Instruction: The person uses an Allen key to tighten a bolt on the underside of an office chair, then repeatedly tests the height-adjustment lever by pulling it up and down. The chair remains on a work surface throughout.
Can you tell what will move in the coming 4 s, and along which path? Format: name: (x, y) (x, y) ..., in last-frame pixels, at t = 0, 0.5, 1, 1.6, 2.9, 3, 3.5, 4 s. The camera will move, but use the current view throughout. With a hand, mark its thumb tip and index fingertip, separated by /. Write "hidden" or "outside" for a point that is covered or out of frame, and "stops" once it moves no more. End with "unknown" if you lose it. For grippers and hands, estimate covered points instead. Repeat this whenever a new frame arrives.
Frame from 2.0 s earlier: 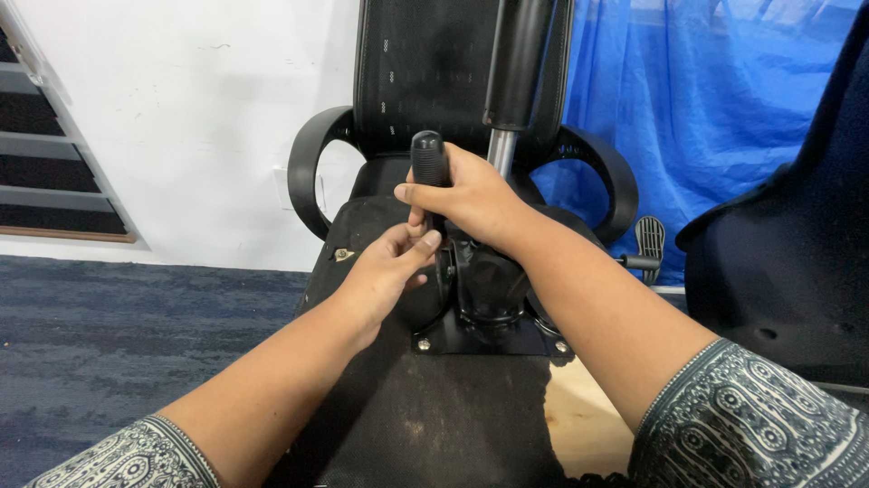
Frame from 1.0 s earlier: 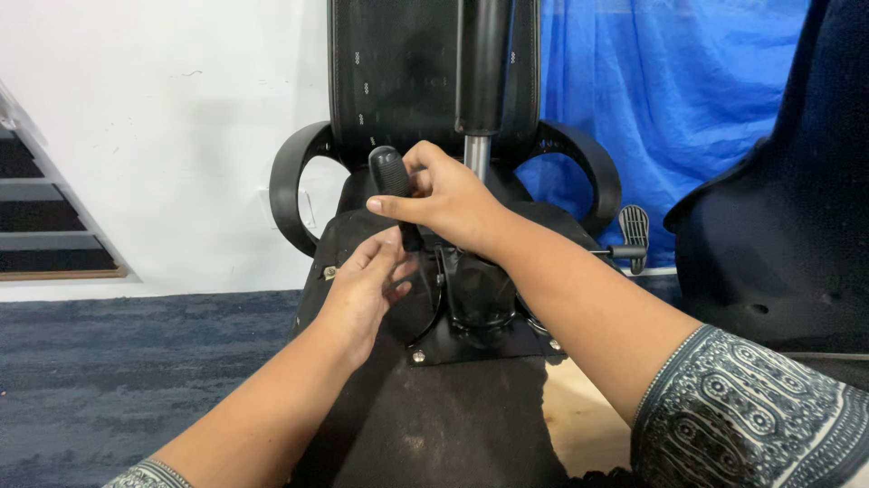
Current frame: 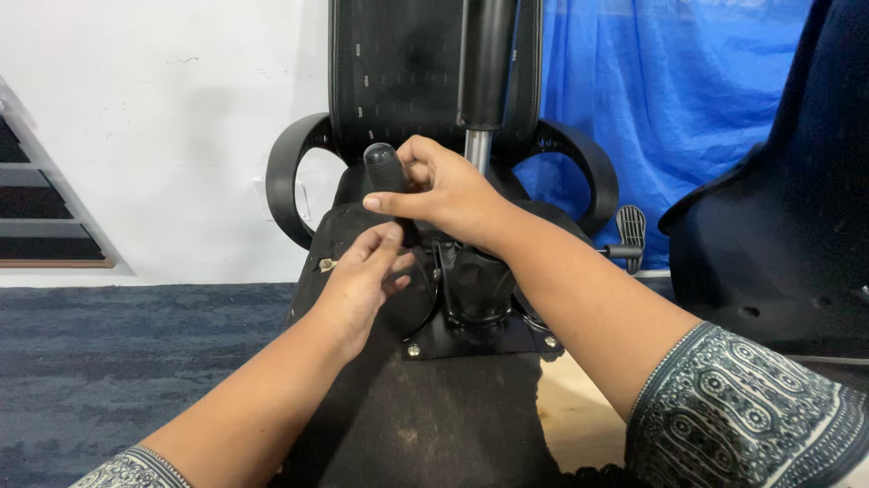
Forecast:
black-handled screwdriver: (388, 183) (386, 182) (388, 176) (391, 183) (409, 200) (403, 172) (390, 174) (392, 174)
left hand: (392, 229)/(406, 228) (405, 232)/(408, 229) (395, 229)/(412, 225) (395, 230)/(411, 238) (403, 235)/(423, 230) (408, 236)/(417, 234) (410, 239)/(412, 229) (388, 232)/(410, 232)
right hand: (375, 202)/(385, 180) (374, 198)/(379, 176) (382, 188)/(387, 161) (389, 203)/(394, 176) (395, 178)/(393, 155) (391, 186)/(397, 157) (388, 191)/(395, 171) (388, 188)/(387, 175)

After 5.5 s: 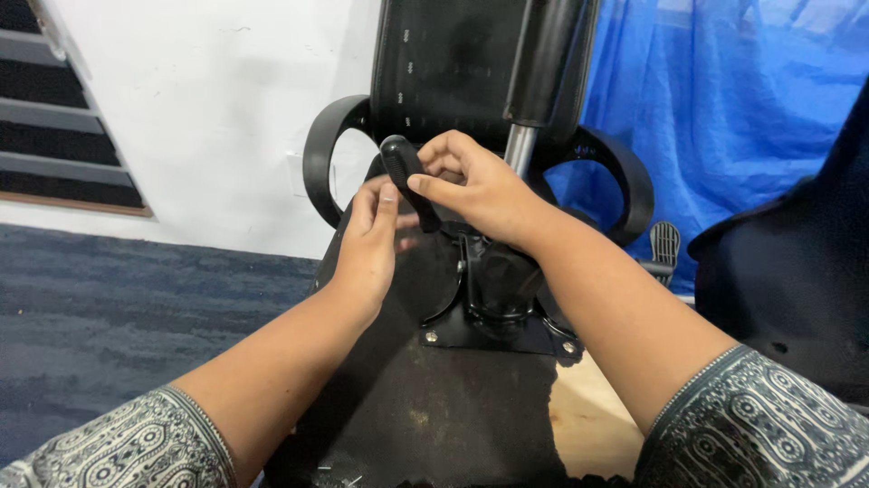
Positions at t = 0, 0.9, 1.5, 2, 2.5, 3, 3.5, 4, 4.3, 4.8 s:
left hand: (387, 189)/(403, 183) (399, 176)/(386, 141) (379, 165)/(397, 147) (384, 161)/(400, 145) (393, 168)/(400, 146) (391, 165)/(394, 141) (378, 161)/(387, 152) (384, 167)/(391, 147) (385, 166)/(392, 147) (393, 163)/(403, 150)
right hand: (413, 184)/(414, 169) (412, 219)/(426, 208) (412, 207)/(420, 198) (406, 200)/(404, 187) (410, 207)/(415, 200) (412, 204)/(417, 202) (411, 217)/(425, 202) (414, 215)/(425, 204) (413, 212)/(425, 200) (409, 220)/(424, 213)

